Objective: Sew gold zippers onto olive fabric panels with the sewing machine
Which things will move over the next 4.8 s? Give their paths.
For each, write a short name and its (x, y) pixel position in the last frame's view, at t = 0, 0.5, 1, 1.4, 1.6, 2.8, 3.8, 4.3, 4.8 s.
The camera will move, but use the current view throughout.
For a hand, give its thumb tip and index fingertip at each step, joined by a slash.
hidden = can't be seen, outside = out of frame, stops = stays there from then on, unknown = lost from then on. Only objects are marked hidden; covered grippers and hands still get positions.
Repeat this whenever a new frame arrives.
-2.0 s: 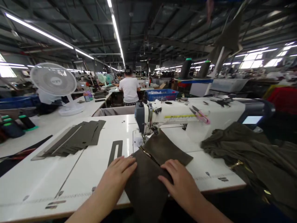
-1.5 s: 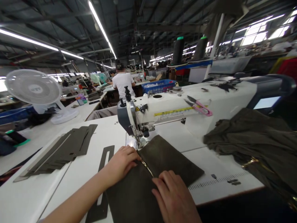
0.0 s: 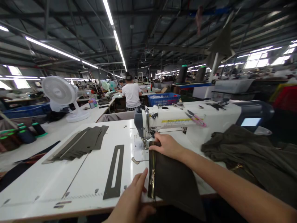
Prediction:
olive fabric panel with gold zipper: (171, 177) (175, 174) (174, 173) (172, 172) (172, 171) (168, 170) (173, 170) (175, 166) (175, 169)
slotted olive strip: (115, 170) (115, 170) (115, 170) (115, 170) (115, 170) (127, 175) (151, 177) (148, 166) (151, 174)
left hand: (154, 207)/(150, 168) (165, 200)/(158, 160) (163, 195)/(153, 156) (161, 193)/(152, 155) (160, 192)/(152, 156) (119, 166)/(129, 159) (146, 162)/(149, 160) (144, 163)/(150, 155) (145, 162)/(152, 158)
right hand: (153, 148)/(156, 143) (177, 150)/(182, 155) (170, 147)/(173, 151) (173, 147)/(172, 145) (156, 161)/(151, 151) (154, 163)/(148, 154) (151, 161)/(147, 150) (150, 160)/(148, 147) (154, 167)/(150, 153)

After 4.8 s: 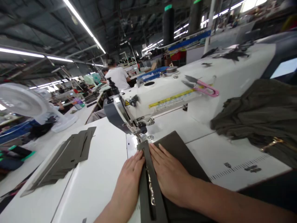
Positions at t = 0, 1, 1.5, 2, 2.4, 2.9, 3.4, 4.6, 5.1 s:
olive fabric panel with gold zipper: (181, 167) (167, 150) (169, 152) (166, 147) (164, 148) (164, 149) (165, 145) (162, 135) (163, 133)
slotted olive strip: (150, 183) (147, 166) (148, 167) (146, 161) (142, 154) (142, 154) (144, 152) (141, 151) (141, 144)
left hand: (139, 169)/(147, 160) (140, 156)/(144, 147) (139, 154)/(144, 148) (138, 149)/(143, 147) (136, 160)/(143, 152) (136, 170)/(145, 159) (139, 162)/(146, 156) (136, 156)/(138, 158) (142, 159)/(146, 161)
right hand: (152, 172)/(144, 153) (150, 157)/(141, 146) (150, 157)/(141, 145) (147, 151)/(139, 140) (149, 186)/(145, 182) (151, 178)/(143, 174) (149, 174)/(144, 174) (144, 143)/(142, 145) (147, 136)/(148, 138)

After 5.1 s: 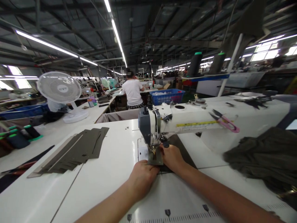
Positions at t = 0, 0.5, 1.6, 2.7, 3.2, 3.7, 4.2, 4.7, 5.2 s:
olive fabric panel with gold zipper: (179, 151) (181, 152) (177, 150) (175, 146) (174, 144) (175, 144) (174, 144) (184, 167) (185, 170)
slotted olive strip: (155, 155) (156, 154) (158, 154) (156, 152) (155, 151) (155, 151) (155, 151) (174, 150) (174, 151)
left hand: (156, 171)/(159, 173) (158, 175)/(161, 176) (155, 169)/(158, 170) (151, 158)/(154, 158) (151, 156)/(153, 157) (150, 156)/(152, 156) (148, 155)/(152, 156) (153, 162)/(156, 159) (150, 159)/(153, 157)
right hand: (161, 150)/(160, 151) (162, 149)/(162, 150) (163, 168)/(159, 170) (161, 155)/(155, 157) (160, 154)/(156, 157) (159, 153)/(156, 158) (160, 154)/(155, 151) (176, 195)/(167, 185) (171, 194)/(163, 184)

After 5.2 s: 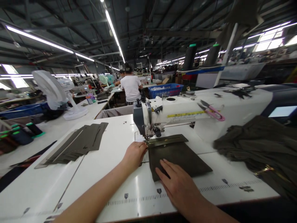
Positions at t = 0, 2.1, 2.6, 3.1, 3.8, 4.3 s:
olive fabric panel with gold zipper: (175, 157) (169, 152) (168, 151) (173, 154) (170, 153) (171, 153)
left hand: (145, 148)/(148, 147) (189, 181)/(195, 168) (199, 175)/(200, 156) (145, 148)/(148, 146) (145, 150)/(149, 147) (147, 149)/(148, 149)

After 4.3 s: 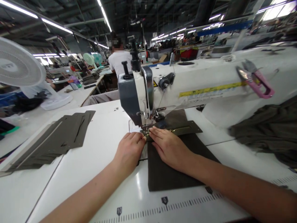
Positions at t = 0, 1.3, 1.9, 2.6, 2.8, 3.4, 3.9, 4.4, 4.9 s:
olive fabric panel with gold zipper: (176, 147) (175, 142) (162, 163) (167, 187) (163, 170) (178, 157) (177, 171) (186, 165) (186, 163)
slotted olive strip: (173, 130) (172, 125) (161, 155) hidden hidden hidden (151, 172) (159, 169) (161, 170)
left hand: (144, 143)/(146, 142) (143, 137)/(145, 138) (142, 168)/(154, 166) (151, 149)/(158, 148) (145, 141)/(153, 141) (136, 136)/(140, 138) (138, 183)/(149, 181) (148, 163)/(152, 153) (148, 163)/(152, 151)
right hand: (155, 142)/(149, 134) (152, 138)/(146, 133) (185, 173)/(176, 173) (183, 165)/(181, 169) (194, 170)/(185, 167) (139, 176)/(145, 161) (171, 133)/(167, 125) (176, 122)/(179, 128) (176, 125)/(175, 124)

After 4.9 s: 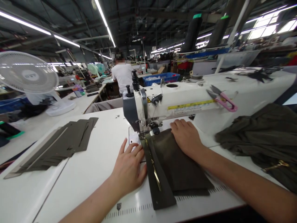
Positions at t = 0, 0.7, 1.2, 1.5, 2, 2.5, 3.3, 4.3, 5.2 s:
olive fabric panel with gold zipper: (177, 164) (174, 163) (172, 162) (174, 161) (172, 162) (171, 162) (171, 159) (172, 159) (168, 147)
slotted olive strip: (156, 170) (154, 172) (155, 171) (155, 171) (154, 172) (152, 167) (152, 170) (150, 164) (147, 153)
left hand: (145, 164)/(149, 154) (141, 163)/(150, 150) (143, 162)/(149, 150) (141, 163)/(148, 150) (140, 162)/(144, 148) (140, 160)/(142, 147) (139, 158)/(148, 151) (142, 165)/(149, 159) (142, 152)/(148, 149)
right hand: (169, 132)/(169, 131) (151, 152)/(145, 143) (150, 152)/(145, 144) (149, 156)/(148, 153) (150, 159)/(145, 152) (148, 152)/(146, 150) (151, 158)/(144, 149) (155, 183)/(149, 179) (153, 165)/(146, 163)

